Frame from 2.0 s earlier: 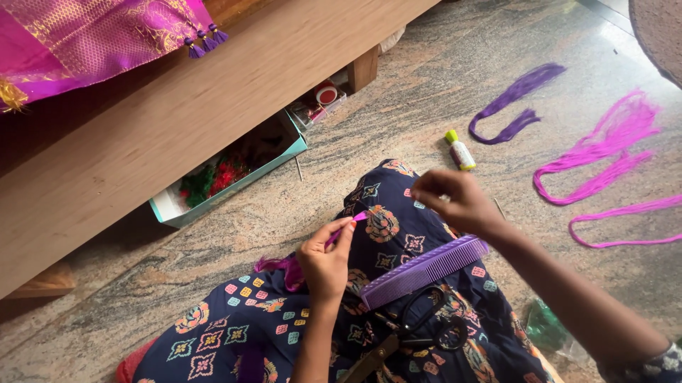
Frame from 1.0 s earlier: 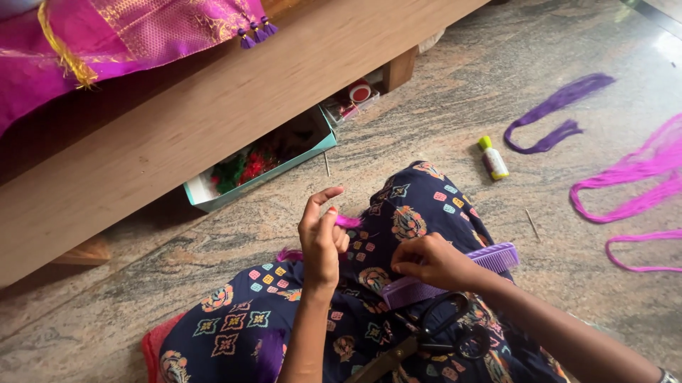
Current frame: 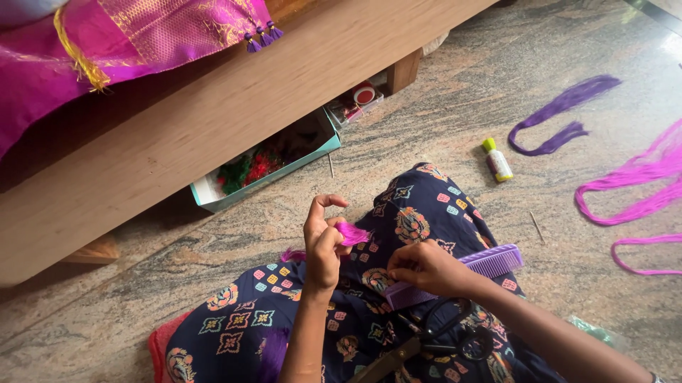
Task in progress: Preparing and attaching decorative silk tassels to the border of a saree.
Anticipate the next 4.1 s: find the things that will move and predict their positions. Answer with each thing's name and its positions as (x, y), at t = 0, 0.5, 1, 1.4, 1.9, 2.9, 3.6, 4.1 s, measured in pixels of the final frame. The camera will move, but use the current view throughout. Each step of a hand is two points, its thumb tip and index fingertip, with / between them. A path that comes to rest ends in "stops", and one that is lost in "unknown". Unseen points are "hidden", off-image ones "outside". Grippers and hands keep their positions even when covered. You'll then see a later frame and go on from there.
left hand: (338, 236)/(344, 205) (337, 233)/(337, 206) (319, 204)/(336, 192) (322, 201)/(337, 188) (338, 203)/(341, 184) (346, 205)/(345, 185) (342, 205)/(341, 187) (346, 203)/(346, 190)
right hand: (394, 275)/(392, 272) (393, 276)/(392, 273) (394, 278)/(390, 276) (394, 274)/(391, 272) (388, 251)/(385, 247) (356, 240)/(357, 233) (362, 238)/(360, 233) (353, 244)/(355, 237)

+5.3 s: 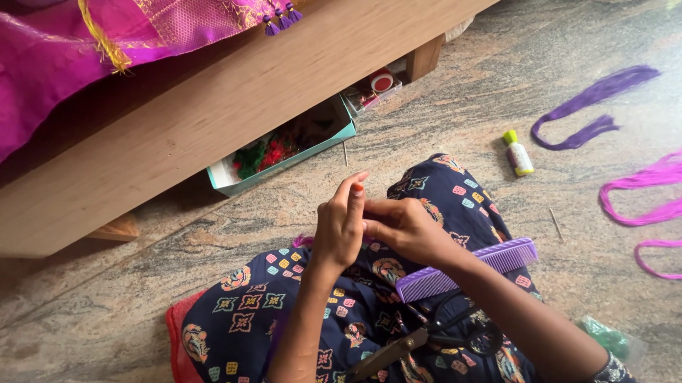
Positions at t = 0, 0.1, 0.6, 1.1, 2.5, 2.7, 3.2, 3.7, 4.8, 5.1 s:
magenta silk thread bundle: hidden hidden hidden hidden (389, 231) (390, 231) (366, 227) (336, 218) (353, 220) (347, 216)
thin metal needle: (555, 222) (555, 222) (555, 222) (555, 222) (555, 222) (555, 222) (555, 222) (555, 222) (527, 212) (500, 205)
left hand: (355, 186)/(366, 175) (359, 188)/(359, 178) (374, 201)/(374, 203) (366, 196)/(369, 190) (401, 228)/(400, 215) (402, 226)/(401, 213) (387, 215)/(388, 209) (345, 203)/(349, 205) (368, 203)/(370, 203) (364, 198)/(368, 200)
right hand: (361, 228)/(351, 212) (359, 230)/(356, 223) (374, 238)/(378, 247) (372, 233)/(358, 216) (409, 223)/(403, 224) (411, 222)/(405, 223) (394, 213)/(382, 215) (373, 252)/(366, 264) (531, 218)/(539, 220) (464, 161)/(468, 157)

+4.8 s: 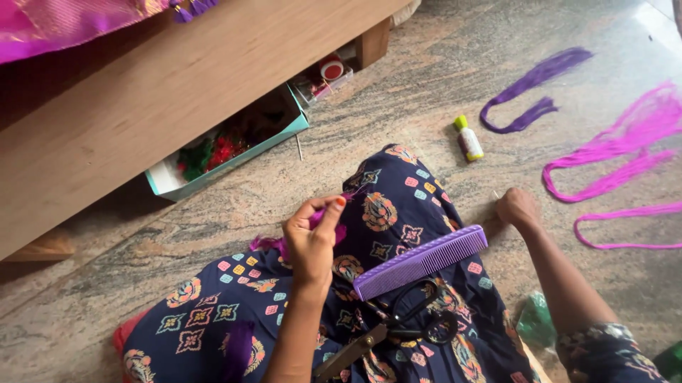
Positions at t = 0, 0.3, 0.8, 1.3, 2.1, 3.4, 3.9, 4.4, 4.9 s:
magenta silk thread bundle: (324, 221) (318, 217) (306, 209) (310, 209) (309, 208) (304, 212) (325, 202) (342, 228) (338, 224)
thin metal needle: (498, 197) (471, 193) (335, 175) (344, 186) (347, 184) (335, 191) (325, 198) hidden hidden
left hand: (338, 202)/(341, 201) (335, 197)/(339, 198) (321, 191)/(325, 189) (330, 194)/(334, 192) (328, 196)/(331, 195) (321, 196)/(324, 196) (310, 193)/(318, 200) (313, 195)/(320, 195) (303, 186)/(328, 198)
right hand: (501, 203)/(509, 204) (435, 151)/(438, 146) (353, 184)/(348, 177) (355, 189)/(361, 187) (354, 190)/(360, 190) (346, 196)/(353, 197) (339, 201)/(346, 207) (336, 203)/(331, 196) (341, 197)/(336, 192)

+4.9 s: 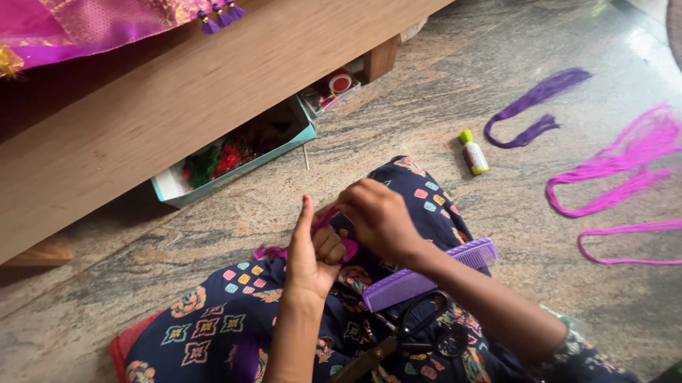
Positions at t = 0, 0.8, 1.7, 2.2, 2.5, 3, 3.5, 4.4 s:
magenta silk thread bundle: (339, 236) (361, 213) (378, 198) (382, 199) (393, 187) (391, 195) (373, 196) (382, 188)
thin metal needle: hidden (379, 206) hidden hidden (398, 196) (399, 195) (387, 199) (393, 187)
left hand: (305, 198)/(329, 210) (389, 215)/(374, 198) (372, 192)/(376, 196) (388, 200)/(387, 203) (390, 188)/(389, 192) (397, 194)/(390, 192) (378, 194)/(380, 198) (379, 193)/(388, 200)
right hand: (343, 209)/(338, 204) (379, 196)/(377, 202) (389, 196)/(384, 199) (396, 191)/(392, 198) (405, 204)/(402, 212) (406, 200)/(403, 203) (397, 207)/(393, 200) (403, 196)/(397, 188)

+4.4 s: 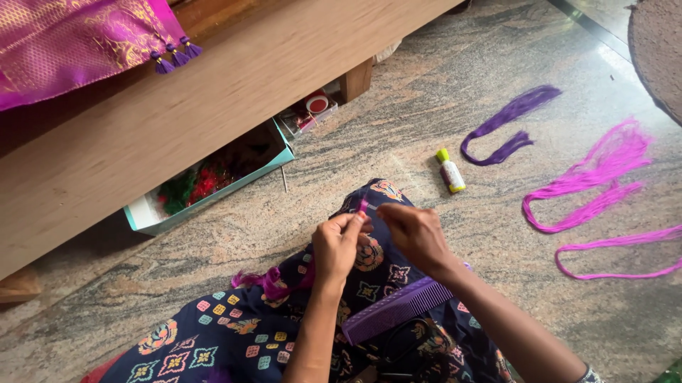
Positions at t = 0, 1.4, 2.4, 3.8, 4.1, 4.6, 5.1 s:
magenta silk thread bundle: (362, 207) (363, 69) (326, 167) (395, 182) (382, 228) (378, 236) (376, 237)
purple plastic comb: (401, 306) (401, 306) (401, 306) (445, 193) (356, 250) (377, 184) (408, 171)
thin metal needle: (373, 207) (365, 4) (325, 108) hidden (366, 277) (352, 275) (344, 271)
left hand: (360, 213)/(370, 219) (349, 194)/(361, 193) (311, 113)/(320, 112) (371, 214)/(382, 213) (366, 283)/(374, 274) (354, 283)/(364, 274) (344, 284)/(353, 275)
right hand: (384, 216)/(377, 207) (387, 9)/(383, 4) (333, 118)/(339, 119) (456, 221)/(453, 214) (410, 254)/(392, 234) (419, 226)/(411, 207) (409, 204)/(405, 180)

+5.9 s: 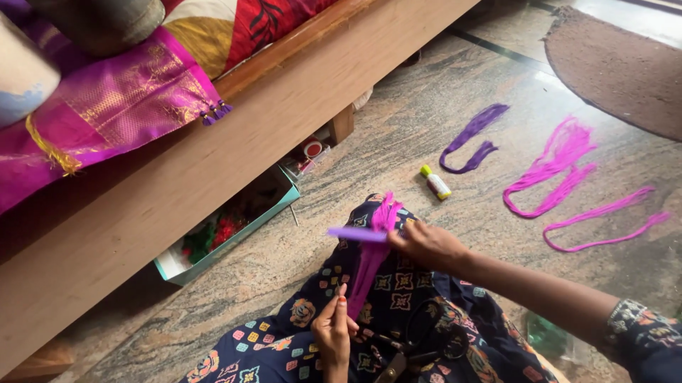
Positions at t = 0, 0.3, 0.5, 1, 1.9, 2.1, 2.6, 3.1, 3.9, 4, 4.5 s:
magenta silk thread bundle: (372, 255) (373, 258) (367, 254) (363, 256) (363, 258) (361, 258) (364, 264) (367, 260) (362, 270) stops
purple plastic comb: (368, 236) (395, 174) (348, 272) (352, 209) (347, 207) (341, 217) (355, 192) (358, 189) (349, 212) (367, 184) (340, 224)
thin metal needle: (339, 289) (334, 296) (329, 295) (330, 295) (330, 299) (332, 300) (333, 307) (334, 305) (325, 322) stops
left hand: (341, 299)/(344, 286) (336, 303)/(340, 291) (331, 301)/(332, 295) (331, 302)/(335, 304) (331, 305)/(334, 301) (332, 305)/(334, 300) (332, 312)/(333, 308) (334, 310)/(334, 304) (324, 327)/(323, 327) (326, 326)/(324, 325) (328, 324)/(331, 331)
right hand: (409, 239)/(397, 228) (412, 209)/(413, 206) (385, 262)/(379, 258) (391, 239)/(383, 222) (376, 224)/(364, 207) (377, 228)/(361, 218) (387, 213)/(382, 209) (384, 211)/(381, 210) (380, 226)/(371, 218) (392, 206)/(387, 194) (389, 224)/(377, 219)

